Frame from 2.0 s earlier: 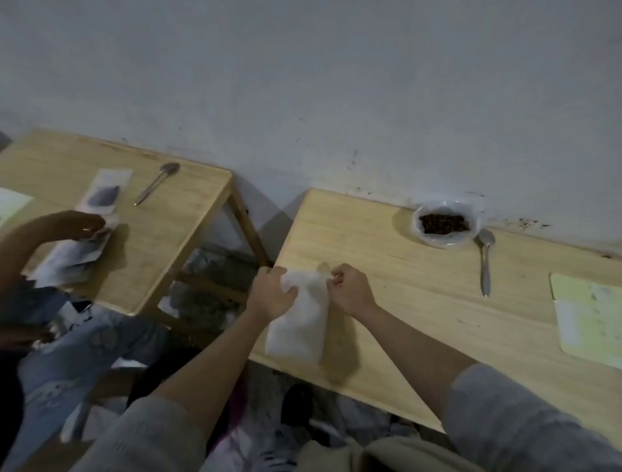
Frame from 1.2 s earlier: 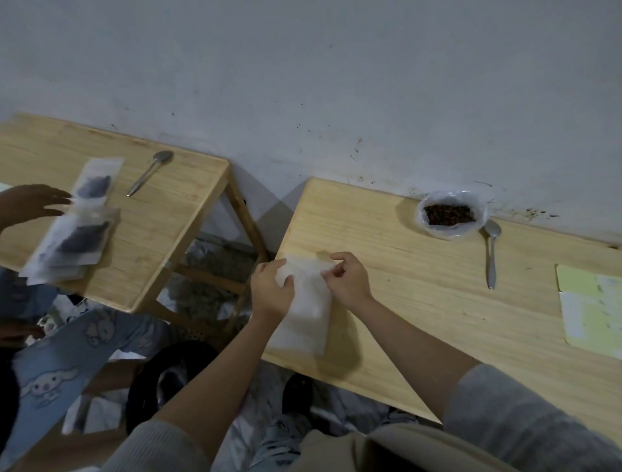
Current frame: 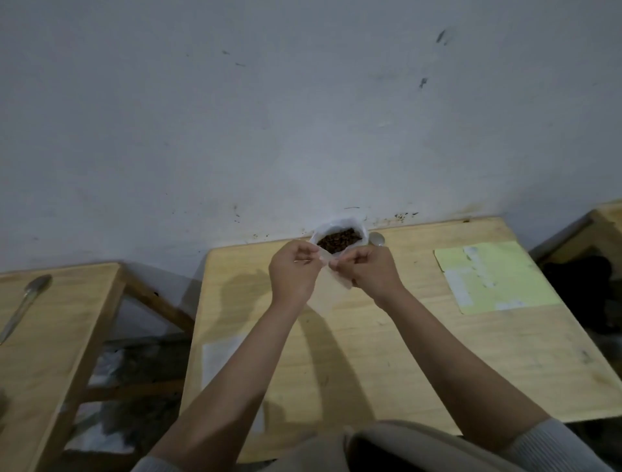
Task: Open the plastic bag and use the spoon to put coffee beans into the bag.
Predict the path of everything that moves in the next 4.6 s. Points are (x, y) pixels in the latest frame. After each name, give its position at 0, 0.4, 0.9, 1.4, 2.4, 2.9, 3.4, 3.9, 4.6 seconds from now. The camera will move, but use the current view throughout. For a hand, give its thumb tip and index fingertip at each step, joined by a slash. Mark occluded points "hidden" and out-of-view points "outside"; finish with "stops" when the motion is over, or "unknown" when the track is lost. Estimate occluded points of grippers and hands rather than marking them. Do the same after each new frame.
translucent zip plastic bag: (327, 284) (340, 281) (345, 280) (343, 288) (329, 296) (330, 265) (328, 271) (323, 274) (331, 267)
left hand: (322, 262)/(317, 252) (331, 255)/(332, 247) (333, 255)/(338, 245) (336, 262)/(335, 249) (323, 271)/(326, 258) (361, 300)/(312, 233) (355, 293)/(309, 243) (343, 299)/(295, 251) (344, 288)/(313, 249)
right hand: (330, 263)/(338, 265) (353, 263)/(344, 263) (356, 261)/(352, 257) (347, 267)/(344, 264) (343, 260)/(334, 258) (347, 255)/(341, 251) (356, 259)/(342, 263) (338, 262)/(346, 254) (346, 255)/(352, 257)

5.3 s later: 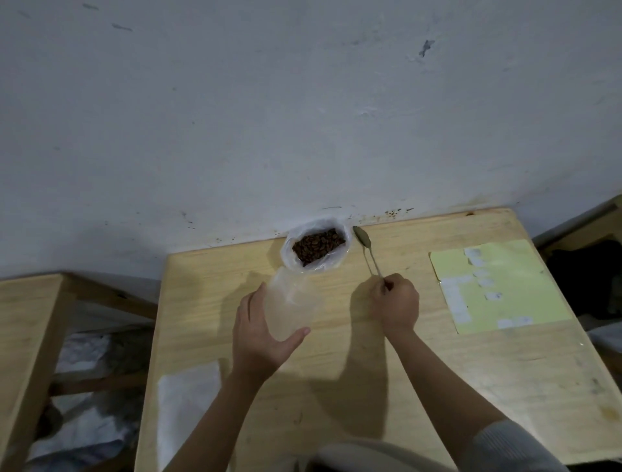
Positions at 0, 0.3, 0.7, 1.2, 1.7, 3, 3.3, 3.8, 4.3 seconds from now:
translucent zip plastic bag: (290, 305) (287, 299) (285, 290) (283, 288) (290, 283) (285, 286) (291, 283) stops
metal spoon: (370, 255) (397, 251) (350, 235) (357, 244) (343, 247) (349, 243) (349, 242) (340, 240) (349, 241)
left hand: (308, 328)/(265, 288) (305, 320)/(261, 280) (301, 311)/(257, 274) (298, 308)/(255, 274) (307, 305)/(267, 262) (303, 306)/(264, 268) (308, 302)/(269, 263) stops
right hand: (383, 280)/(381, 289) (417, 246)/(412, 247) (368, 225)/(364, 225) (381, 238)/(373, 243) (367, 232)/(361, 238) (378, 237)/(369, 241) (379, 232)/(370, 235) (359, 236)/(350, 240) (372, 236)/(364, 240)

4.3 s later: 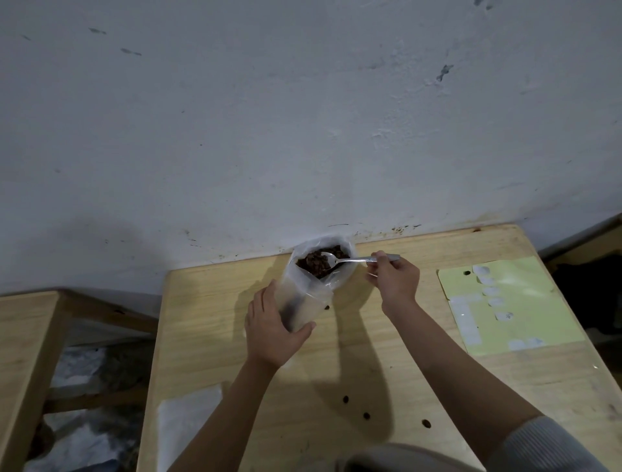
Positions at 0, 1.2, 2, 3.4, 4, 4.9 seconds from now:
translucent zip plastic bag: (299, 304) (289, 315) (317, 359) (369, 417) (373, 406) (473, 388)
left hand: (313, 322)/(274, 284) (316, 330)/(258, 288) (294, 337)/(278, 309) (356, 358)/(363, 371) (360, 357)/(361, 361) (461, 389)/(445, 374)
right hand: (379, 255)/(371, 258) (361, 264)/(362, 266) (350, 320)/(350, 332) (377, 357)/(389, 366) (398, 354)/(399, 369) (499, 387)/(502, 372)

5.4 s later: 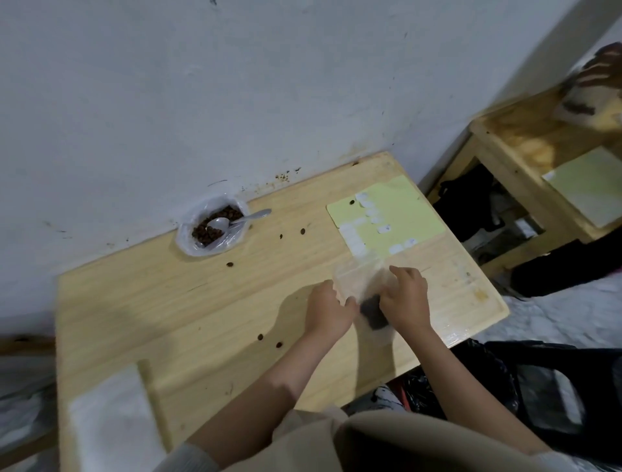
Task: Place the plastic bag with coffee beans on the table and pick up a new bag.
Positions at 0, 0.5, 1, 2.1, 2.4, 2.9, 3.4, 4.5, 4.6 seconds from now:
translucent zip plastic bag: (370, 297) (383, 293) stops
translucent zip plastic bag: (117, 424) (117, 424) (133, 425) (161, 350) (182, 309) (180, 276) (158, 289) (195, 316) (194, 320)
left hand: (350, 293)/(332, 284) (156, 368)/(137, 355) (136, 466)/(107, 418) (116, 343)/(106, 316) (163, 283)/(144, 283) (167, 278)/(161, 280) (162, 280)/(155, 280) (173, 282)/(165, 273) (173, 284)/(165, 279)
right hand: (388, 292)/(391, 273) (203, 354)/(198, 341) (129, 403)/(135, 407) (156, 311)/(157, 318) (176, 293)/(185, 298) (169, 299)/(180, 283) (177, 286)/(166, 279) (194, 282)/(180, 278) (192, 284)/(183, 280)

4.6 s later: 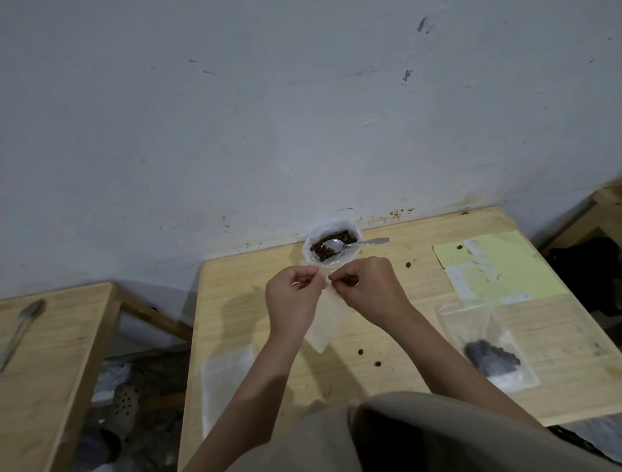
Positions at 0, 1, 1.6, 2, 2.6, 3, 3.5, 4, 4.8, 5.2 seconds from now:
translucent zip plastic bag: (325, 313) (328, 298) (322, 283) (319, 285) (322, 274) (311, 282) (317, 282) (313, 281) (305, 272) (315, 275)
metal spoon: (354, 244) (354, 244) (354, 244) (354, 244) (354, 244) (350, 239) (362, 239) (356, 244) (359, 231) (353, 251)
left hand: (320, 278)/(319, 272) (337, 281)/(325, 274) (338, 317)/(296, 258) (329, 314)/(295, 263) (334, 292)/(305, 261) (323, 299)/(291, 267) (332, 299)/(305, 264) (327, 296)/(298, 261) (321, 288)/(288, 252) (329, 292)/(303, 256)
right hand: (337, 280)/(330, 276) (333, 282)/(335, 280) (338, 276)/(346, 260) (334, 276)/(342, 260) (344, 249)/(354, 255) (367, 234)/(361, 233) (376, 241)/(371, 239) (379, 245)/(372, 243) (377, 230)/(369, 227) (364, 249)/(356, 248)

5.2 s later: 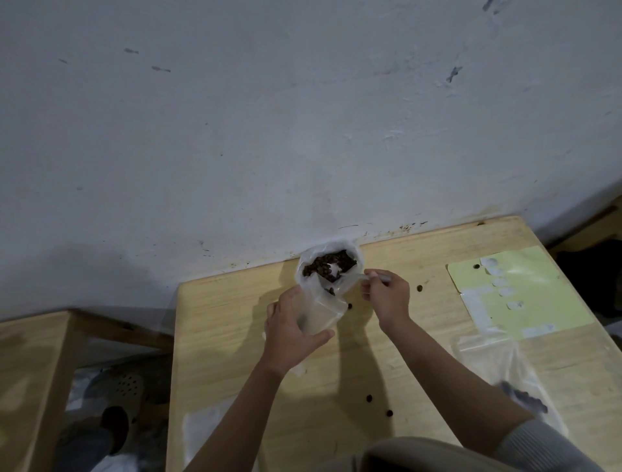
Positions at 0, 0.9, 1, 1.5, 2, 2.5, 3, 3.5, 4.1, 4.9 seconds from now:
translucent zip plastic bag: (315, 309) (302, 305) (302, 304) (309, 310) (313, 307) (305, 304) (302, 293) (305, 295) (338, 364) (375, 420)
metal spoon: (358, 275) (361, 273) (364, 268) (352, 270) (355, 274) (366, 267) (362, 263) (364, 280) hidden hidden
left hand: (333, 332)/(301, 286) (320, 321)/(281, 279) (320, 320)/(281, 278) (325, 330)/(292, 285) (329, 329)/(296, 284) (322, 324)/(287, 282) (327, 311)/(279, 270) (339, 307)/(272, 263) (301, 335)/(295, 331) (335, 368)/(336, 385)
right hand: (371, 274)/(362, 273) (388, 264)/(379, 266) (392, 262)/(381, 263) (372, 267)/(362, 267) (376, 273)/(366, 272) (392, 259)/(382, 260) (383, 255)/(374, 258) (360, 275)/(364, 265) (374, 323)/(380, 335) (413, 367)/(418, 374)

